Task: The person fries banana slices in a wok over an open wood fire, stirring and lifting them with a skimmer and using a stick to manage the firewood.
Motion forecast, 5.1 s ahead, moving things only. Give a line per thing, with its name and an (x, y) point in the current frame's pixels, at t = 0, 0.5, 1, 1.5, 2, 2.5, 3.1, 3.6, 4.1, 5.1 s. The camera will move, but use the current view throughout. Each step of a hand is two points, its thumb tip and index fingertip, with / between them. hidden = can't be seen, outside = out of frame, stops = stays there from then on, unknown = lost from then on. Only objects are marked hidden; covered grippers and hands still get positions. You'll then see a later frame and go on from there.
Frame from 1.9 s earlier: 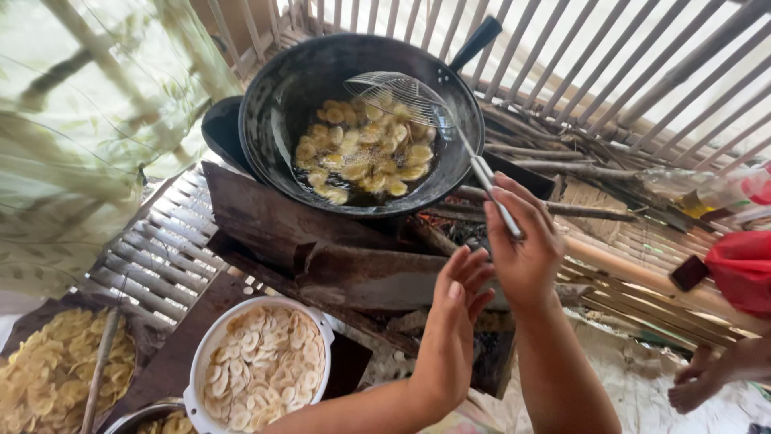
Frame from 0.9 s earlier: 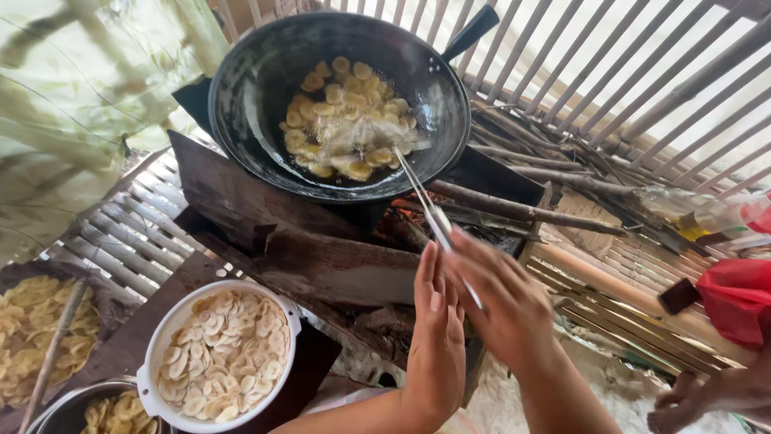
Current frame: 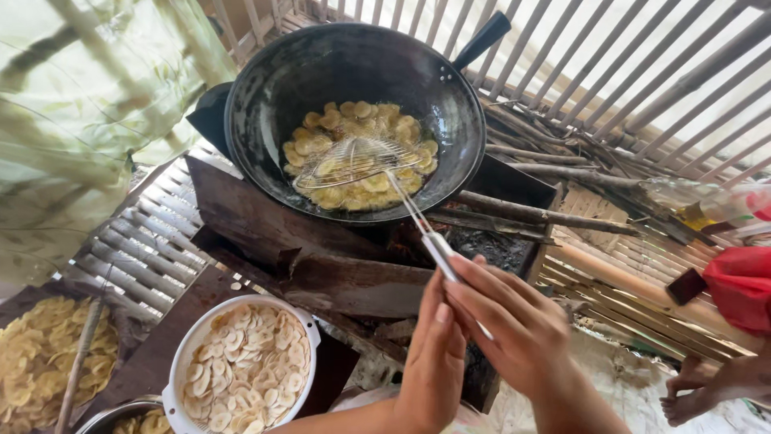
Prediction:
wire skimmer with steel handle: (404, 199) (436, 169) (427, 208) (426, 173) (398, 178) (437, 202) (437, 220) (412, 153) (418, 144) (468, 215)
batch of frying banana slices: (359, 152) (367, 135) (369, 169) (362, 148) (368, 157) (365, 167) (366, 156) (365, 164) (355, 168) (366, 157)
left hand: (440, 310)/(450, 262) (473, 312)/(487, 280) (450, 310)/(458, 267) (458, 318)/(468, 277) (451, 311)/(456, 268) (467, 323)/(474, 280) (460, 324)/(468, 280) (427, 249)/(434, 212) (453, 276)/(460, 234) (479, 321)/(492, 280)
right hand: (457, 301)/(460, 278) (473, 261)/(477, 241) (467, 299)/(472, 279) (466, 275)/(470, 255) (439, 250)/(441, 233) (483, 295)/(486, 274) (487, 313)/(493, 295) (443, 221)/(449, 205) (444, 204)/(449, 187) (533, 300)/(543, 285)

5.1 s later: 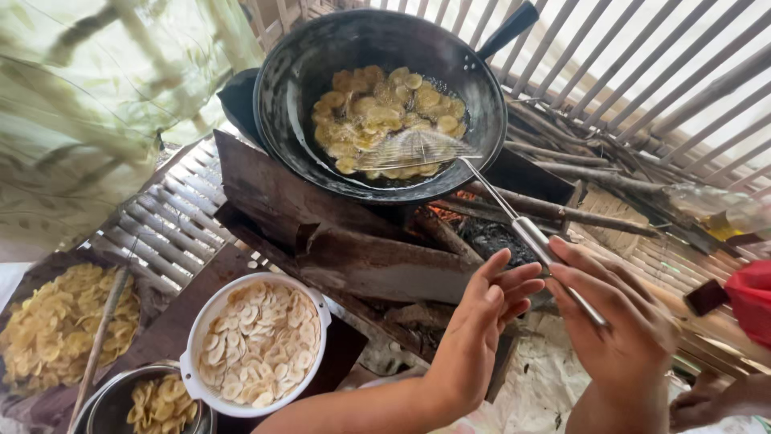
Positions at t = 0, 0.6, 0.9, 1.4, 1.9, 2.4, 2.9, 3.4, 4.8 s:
wire skimmer with steel handle: (487, 186) (455, 107) (434, 161) (451, 149) (450, 122) (438, 172) (467, 141) (451, 107) (443, 126)
batch of frying banana slices: (388, 121) (378, 135) (381, 139) (392, 115) (383, 142) (392, 133) (391, 120) (380, 138) (384, 142)
left hand: (491, 292)/(506, 255) (464, 277)/(469, 233) (445, 274)/(453, 230) (497, 295)/(496, 248) (480, 283)/(461, 222) (454, 286)/(460, 237) (485, 300)/(497, 250) (458, 282)/(458, 233) (463, 292)/(471, 241)
right hand: (547, 273)/(559, 256) (480, 172)/(488, 157) (475, 257)/(483, 239) (490, 226)/(499, 212) (482, 189)/(491, 176) (483, 270)/(490, 252) (503, 242)/(511, 224) (481, 177)/(490, 164) (474, 193)/(481, 180)

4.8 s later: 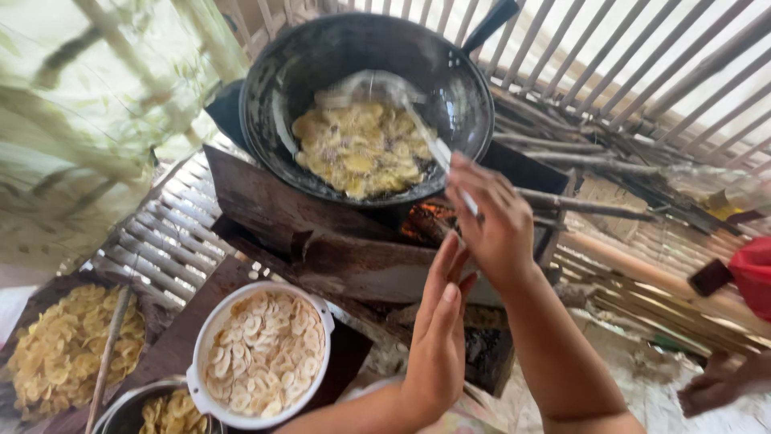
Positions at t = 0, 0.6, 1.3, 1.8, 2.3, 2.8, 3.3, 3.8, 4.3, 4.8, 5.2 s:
wire skimmer with steel handle: (419, 125) (444, 182) (457, 116) (412, 138) (423, 155) (433, 132) (416, 160) (404, 190) (397, 176) (396, 178) (401, 184)
flat dark stick: (513, 199) (513, 199) (513, 199) (513, 199) (513, 199) (513, 199) (513, 199) (513, 199) (513, 199) (495, 200) (496, 198)
batch of frying banana slices: (361, 145) (364, 117) (361, 131) (366, 131) (366, 108) (377, 140) (373, 133) (388, 117) stops
left hand: (448, 288)/(454, 238) (470, 299)/(475, 254) (456, 286)/(460, 240) (435, 283)/(436, 234) (474, 284)/(476, 238) (451, 284)/(441, 234) (459, 292)/(460, 253) (437, 290)/(444, 258) (418, 286)/(423, 251) (413, 283)/(419, 250) (417, 289)/(422, 258)
right hand: (455, 190)/(460, 177) (498, 283)/(503, 265) (491, 191)/(499, 176) (459, 229)/(465, 210) (469, 238)/(474, 220) (474, 218)/(482, 203) (452, 246)/(455, 229) (442, 326)/(446, 277) (523, 207)/(527, 184) (512, 229)/(516, 207) (504, 221)/(514, 198)

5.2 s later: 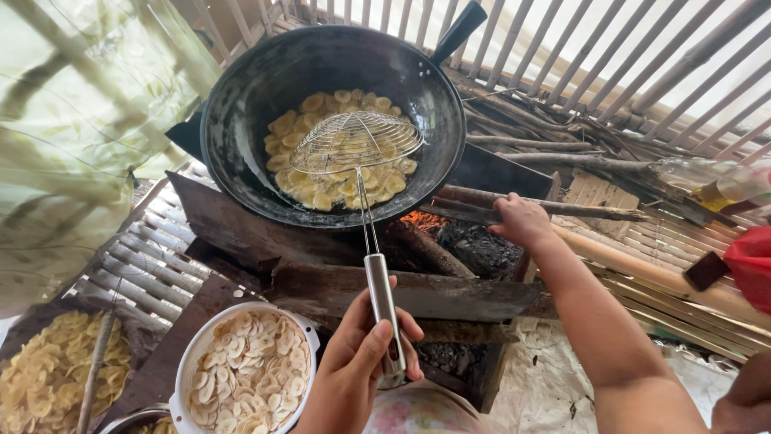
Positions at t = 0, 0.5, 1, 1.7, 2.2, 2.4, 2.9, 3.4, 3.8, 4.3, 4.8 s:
wire skimmer with steel handle: (365, 209) (349, 207) (363, 205) (363, 201) (363, 210) (374, 211) (395, 211) (377, 170) (366, 170) (363, 196) (394, 170)
flat dark stick: (470, 213) (479, 228) stops
thick firewood log: (443, 258) (443, 258) (445, 260) (429, 248) stops
batch of frying banana slices: (341, 148) (341, 148) (341, 148) (341, 148) (341, 148) (341, 148) (325, 155) (296, 148) (313, 183) (296, 172) (316, 141)
left hand: (383, 320)/(392, 283) (368, 319)/(379, 279) (379, 319)/(389, 280) (384, 311)/(395, 271) (392, 315)/(399, 277) (402, 314)/(409, 280) (432, 341)/(446, 309) (419, 353)/(433, 303) (387, 331)/(398, 282) (420, 356)/(419, 298) (454, 363)/(431, 272)
right hand: (489, 230)/(498, 206) (513, 275)/(505, 272) (517, 309)/(502, 293) (571, 377)/(573, 363) (514, 425)/(505, 391) (423, 369)/(406, 329) (440, 325)/(424, 304) (405, 263)/(407, 246) (387, 236)/(393, 225) (402, 291)/(405, 276) (422, 271)/(424, 256)

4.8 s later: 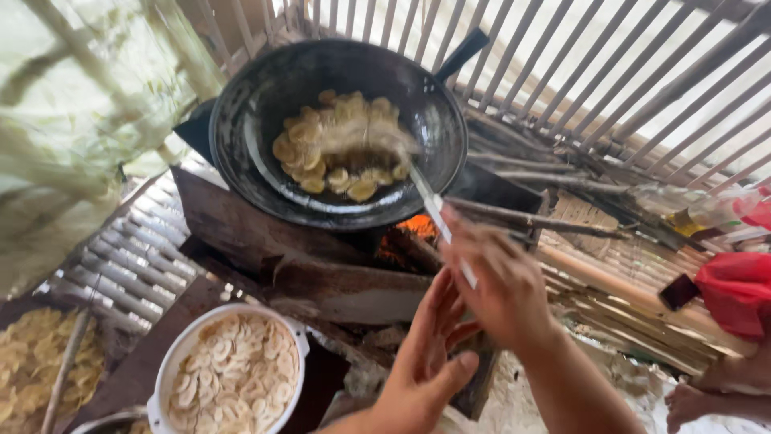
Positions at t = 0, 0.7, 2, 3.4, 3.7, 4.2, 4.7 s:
wire skimmer with steel handle: (414, 175) (366, 134) (385, 130) (393, 130) (379, 192) (396, 219) (388, 147)
batch of frying banana slices: (342, 145) (327, 176) (331, 176) (340, 168) (329, 175) (333, 149) (330, 170)
left hand: (471, 357)/(446, 272) (410, 325)/(399, 265) (366, 326)/(366, 262) (400, 340)/(397, 275) (382, 338)/(389, 278) (406, 349)/(423, 292) (367, 323)/(376, 256)
right hand: (437, 272)/(441, 256) (388, 186)/(394, 176) (406, 188)/(413, 182) (404, 199)/(412, 192) (414, 309)/(415, 292) (430, 322)/(425, 303) (400, 215)/(409, 207)

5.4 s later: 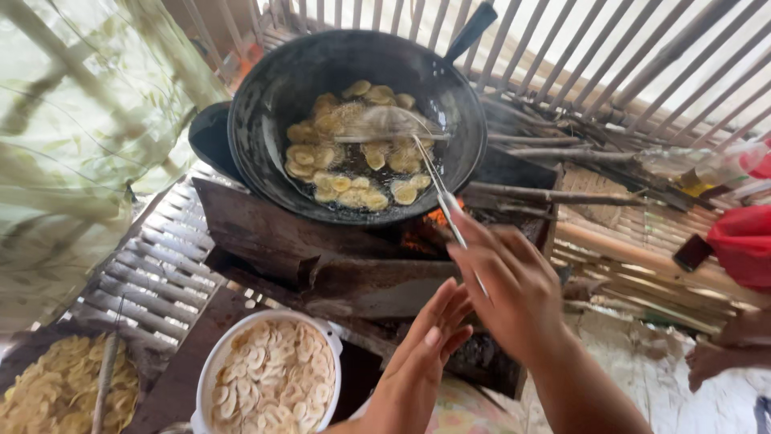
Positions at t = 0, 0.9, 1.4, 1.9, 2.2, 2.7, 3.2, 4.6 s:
wire skimmer with steel handle: (428, 166) (398, 135) (442, 190) (388, 222) (405, 219) (395, 214) (397, 215) (395, 208)
flat dark stick: (508, 209) (508, 209) (508, 209) (508, 209) (508, 209) (496, 195) (533, 212) (503, 226)
batch of frying banana slices: (359, 147) (365, 154) (363, 127) (372, 140) stops
left hand: (431, 330)/(449, 286) (417, 297)/(421, 250) (453, 327)/(479, 289) (423, 301)/(448, 297) (421, 306)/(451, 299) (412, 299)/(442, 292) (409, 304)/(439, 295) (408, 287)/(425, 265)
right hand: (456, 271)/(460, 258) (417, 219)/(428, 204) (482, 304)/(486, 291) (581, 305)/(573, 286) (506, 208)/(512, 186) (495, 219)/(493, 195) (561, 236)/(558, 213) (435, 337)/(415, 309)

